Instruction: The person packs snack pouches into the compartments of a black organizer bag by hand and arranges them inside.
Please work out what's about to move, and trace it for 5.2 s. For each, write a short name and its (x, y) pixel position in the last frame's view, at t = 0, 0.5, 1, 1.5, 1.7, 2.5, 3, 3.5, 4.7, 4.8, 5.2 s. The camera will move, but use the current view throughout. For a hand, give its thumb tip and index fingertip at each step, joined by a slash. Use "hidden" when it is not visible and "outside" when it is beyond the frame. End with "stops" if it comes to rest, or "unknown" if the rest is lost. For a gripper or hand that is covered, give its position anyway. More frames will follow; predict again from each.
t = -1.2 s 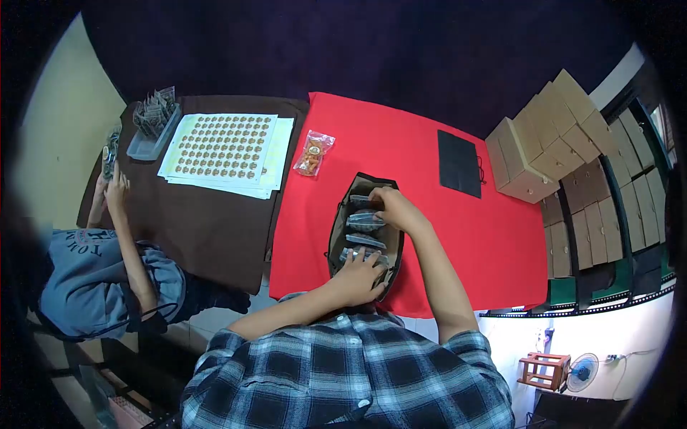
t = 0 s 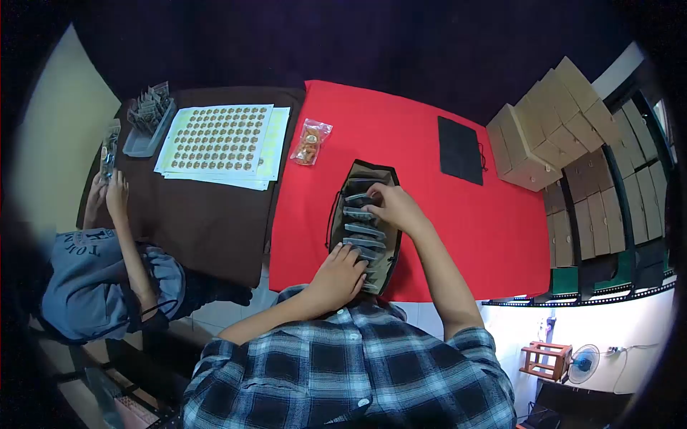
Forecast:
black paper bag with snack pouches: (364, 227) (364, 227) (364, 227) (364, 227) (364, 227) (364, 227) (364, 227) (364, 227) (556, 305) (566, 314) (581, 323)
left hand: (364, 277)/(364, 261) (363, 277)/(363, 261) (360, 280)/(353, 262) (350, 274)/(355, 264) (356, 272)/(359, 263) (259, 240)/(267, 236) (249, 254)/(253, 251) (290, 222)/(291, 213) (565, 291)/(559, 274) (575, 293)/(569, 283) (589, 309)/(585, 316)
right hand: (368, 211)/(372, 194) (367, 225)/(362, 201) (372, 247)/(375, 236) (376, 239)/(380, 228) (368, 238)/(373, 229) (295, 235)/(287, 239) (257, 261)/(255, 238) (356, 207)/(351, 201) (546, 315)/(553, 300) (553, 323)/(559, 311) (570, 349)/(573, 343)

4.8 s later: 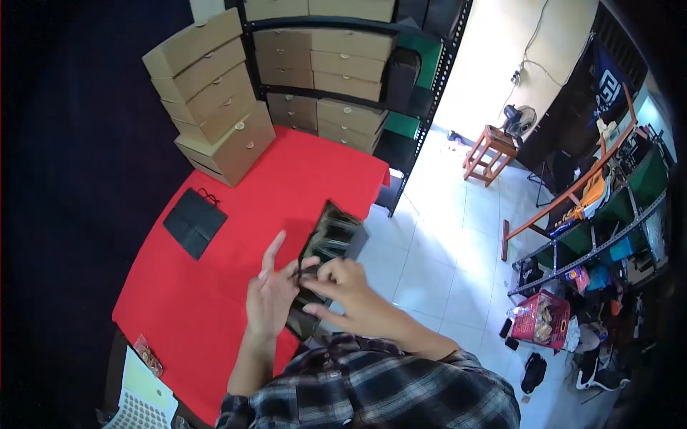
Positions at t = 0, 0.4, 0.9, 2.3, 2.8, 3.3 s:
black paper bag with snack pouches: (324, 268) (384, 212) (360, 169) (439, 124) (440, 117) (414, 99)
left hand: (270, 272)/(288, 236) (371, 187)/(386, 189) (382, 122)/(385, 134) (458, 91)/(456, 100) (458, 90)/(456, 99) (426, 61)/(426, 69)
right hand: (316, 307)/(307, 285) (437, 218)/(431, 210) (386, 188)/(385, 187) (443, 151)/(426, 142) (431, 131)/(421, 131) (419, 117)/(409, 115)

